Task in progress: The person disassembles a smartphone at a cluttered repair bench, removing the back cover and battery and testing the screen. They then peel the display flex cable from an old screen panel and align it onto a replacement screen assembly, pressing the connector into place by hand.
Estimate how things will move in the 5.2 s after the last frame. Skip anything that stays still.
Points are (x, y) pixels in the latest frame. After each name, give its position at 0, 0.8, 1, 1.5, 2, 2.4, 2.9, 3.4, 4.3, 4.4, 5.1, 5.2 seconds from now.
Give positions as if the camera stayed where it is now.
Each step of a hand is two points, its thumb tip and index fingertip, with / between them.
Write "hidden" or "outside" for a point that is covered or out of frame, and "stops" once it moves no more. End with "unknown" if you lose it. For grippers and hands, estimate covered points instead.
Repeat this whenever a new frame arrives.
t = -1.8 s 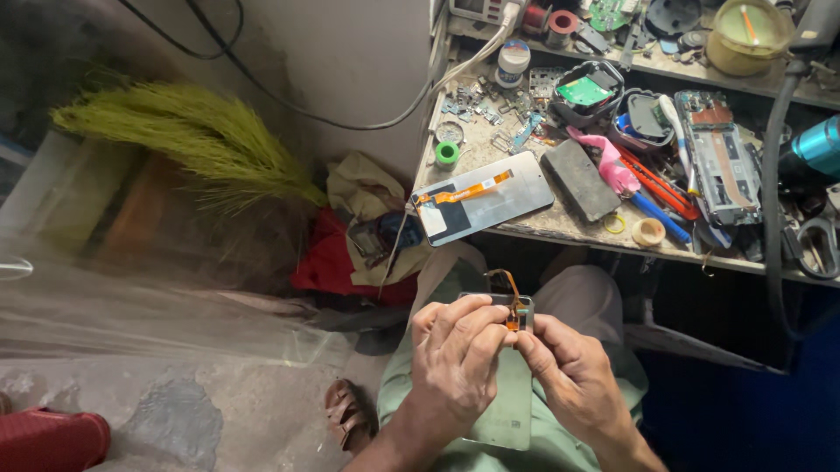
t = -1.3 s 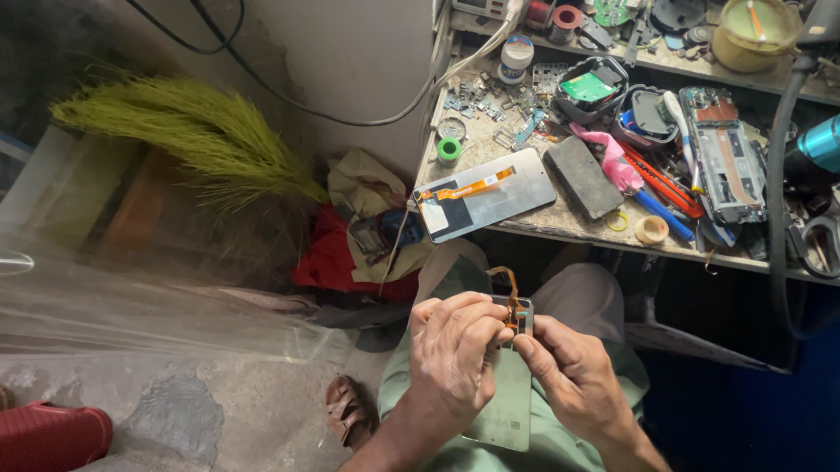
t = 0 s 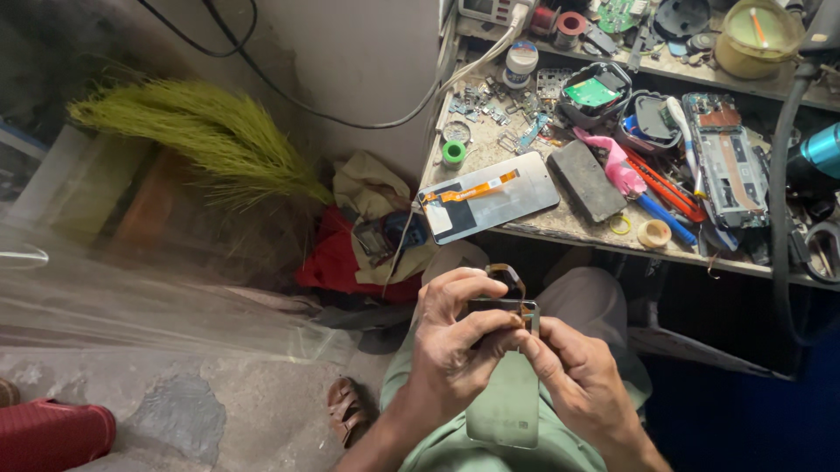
left hand: (523, 338)/(514, 315) (504, 321)/(493, 317) (511, 324)/(500, 316) (508, 327)/(507, 306) (505, 331)/(501, 305) (496, 331)/(503, 305) (506, 333)/(497, 303) (492, 322)/(492, 309) (477, 334)/(491, 314) (477, 348)/(504, 322) (507, 330)/(484, 275) (512, 330)/(482, 283)

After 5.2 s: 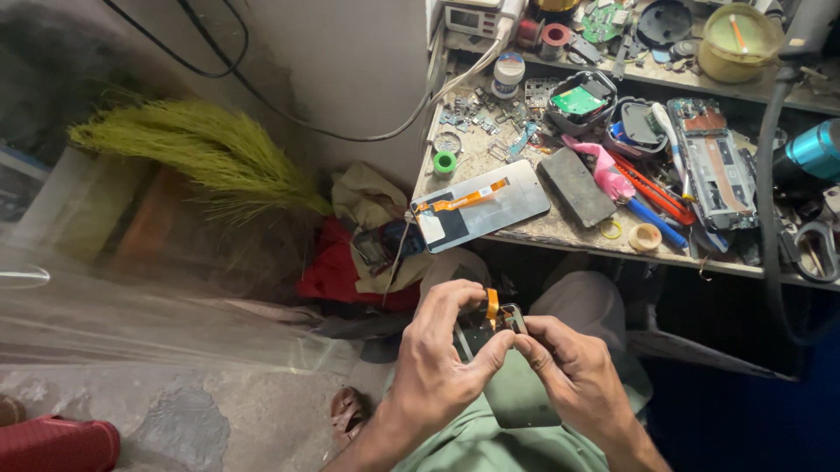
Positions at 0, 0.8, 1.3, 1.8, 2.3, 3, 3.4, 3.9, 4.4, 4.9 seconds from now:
grey phone screen panel with orange flex cable: (508, 368) (511, 359) (512, 350) (507, 332) (488, 317) (487, 325) (492, 333) (488, 333) (487, 335) (496, 344)
left hand: (507, 336)/(477, 290) (510, 373)/(527, 359) (480, 346)/(467, 307) (484, 333)/(486, 311) (470, 308)/(471, 287) (465, 313)/(450, 270) (484, 325)/(505, 309) (476, 329)/(504, 319) (471, 326)/(490, 314) (503, 322)/(506, 323)
right hand: (519, 344)/(517, 327) (531, 339)/(524, 322) (539, 329)/(530, 318) (608, 361)/(566, 280) (542, 331)/(552, 315) (505, 338)/(505, 325) (588, 309)/(606, 290) (523, 322)/(530, 298) (512, 341)/(515, 333) (506, 345)/(506, 331)

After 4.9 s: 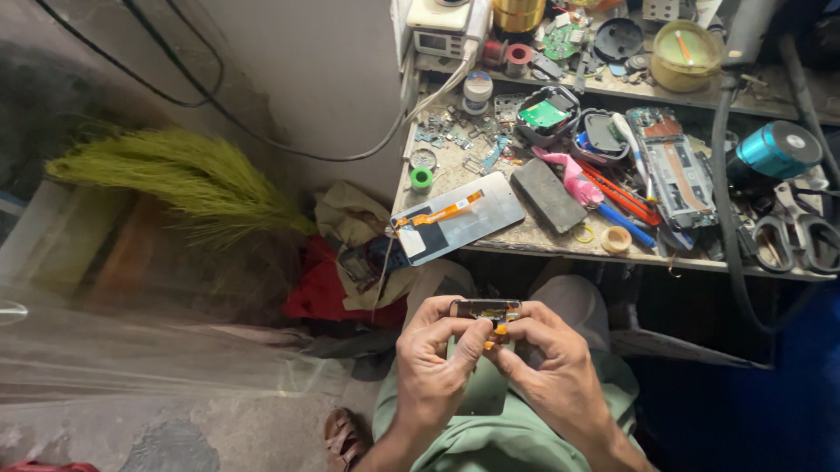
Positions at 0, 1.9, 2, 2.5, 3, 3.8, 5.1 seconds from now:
grey phone screen panel with orange flex cable: (482, 351) (483, 378) (480, 372) (465, 358) (468, 360) (467, 366) (467, 368)
large grey-handled scissors: (790, 222) hidden hidden (601, 421) (575, 408) (559, 406) (551, 405)
left hand: (486, 329)/(489, 330) (494, 370)/(490, 365) (494, 365)/(487, 360) (485, 358)/(478, 349) (491, 363)/(484, 354) stops
right hand: (491, 351)/(490, 338) (744, 322)/(789, 298) (752, 337)/(788, 315) (701, 445)/(621, 433) (636, 452)/(594, 411) (604, 443)/(571, 401) (581, 436)/(562, 403)

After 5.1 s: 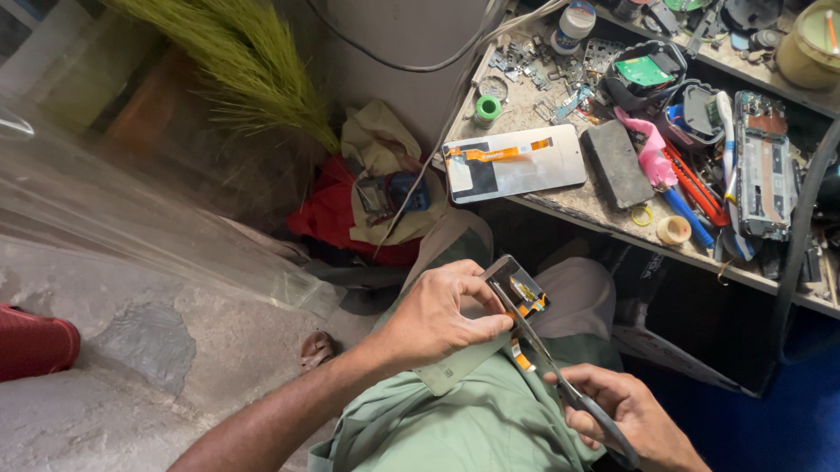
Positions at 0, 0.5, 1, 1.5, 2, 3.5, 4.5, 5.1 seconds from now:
grey phone screen panel with orange flex cable: (478, 325) (477, 325) (467, 321) (474, 321) (487, 323) (474, 309) (444, 318) (437, 326)
large grey-handled scissors: (560, 382) (560, 381) (578, 400) (640, 332) (562, 309) (678, 363) outside outside
left hand: (505, 327)/(500, 316) (505, 327)/(500, 318) (485, 322)/(480, 312) (479, 314)/(477, 310) (494, 320)/(491, 312) (454, 307)/(470, 295) (425, 313)/(399, 254) (421, 300)/(396, 263)
right hand: (565, 415)/(551, 381) (566, 416)/(552, 381) (606, 447)/(576, 402) (588, 391)/(613, 331) (519, 354)/(551, 300) (669, 358)/(711, 355) outside outside

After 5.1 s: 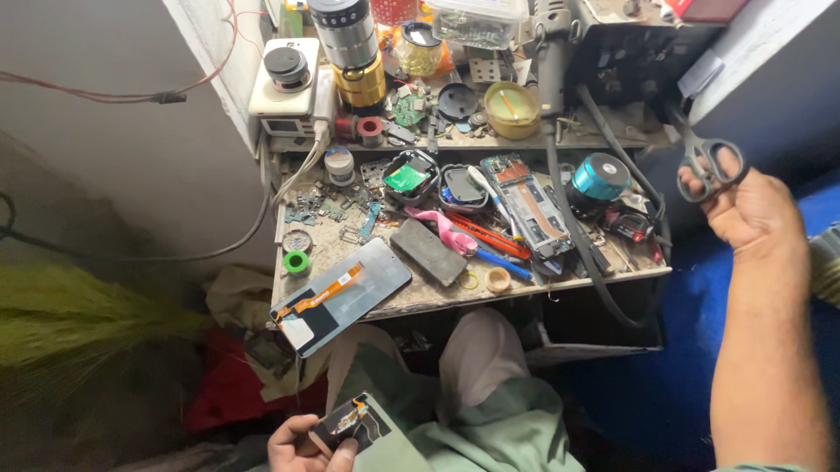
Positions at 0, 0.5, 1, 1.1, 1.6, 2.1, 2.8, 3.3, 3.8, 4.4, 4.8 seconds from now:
grey phone screen panel with orange flex cable: (375, 448) (405, 430) (415, 402) (427, 400) (427, 408) (441, 421) (417, 424) (415, 427) (414, 430) (419, 428) (380, 422)
left hand: (348, 432)/(306, 409) (364, 416)/(351, 378) (363, 404)/(348, 393) (371, 405)/(354, 394) (405, 428)/(385, 407) (418, 432)/(409, 418) (387, 440)/(403, 413) (381, 449)/(401, 420) (377, 449)/(399, 422) (388, 448)/(403, 420) (352, 454)/(366, 417)

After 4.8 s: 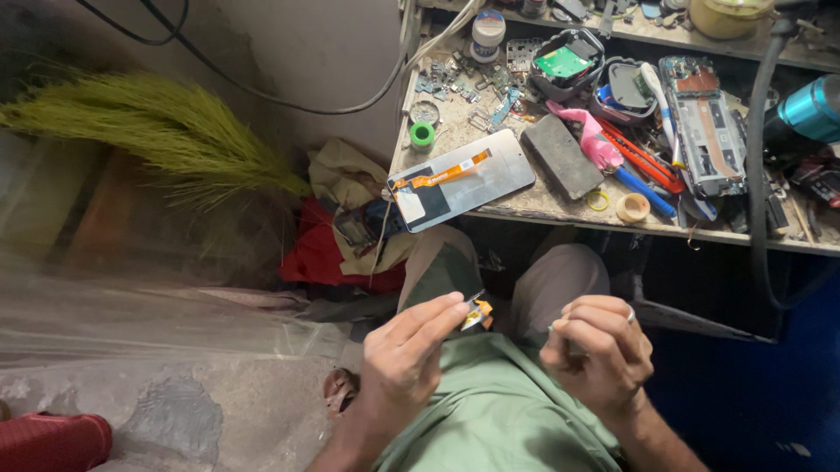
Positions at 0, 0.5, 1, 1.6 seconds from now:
grey phone screen panel with orange flex cable: (470, 316) (454, 325) (436, 325) (440, 309)
left hand: (435, 335)/(461, 306) (433, 335)/(436, 316) (372, 289)/(379, 273) (370, 303)/(360, 279)
right hand: (556, 320)/(562, 322) (583, 312)/(590, 314) (480, 468)/(464, 460) unknown

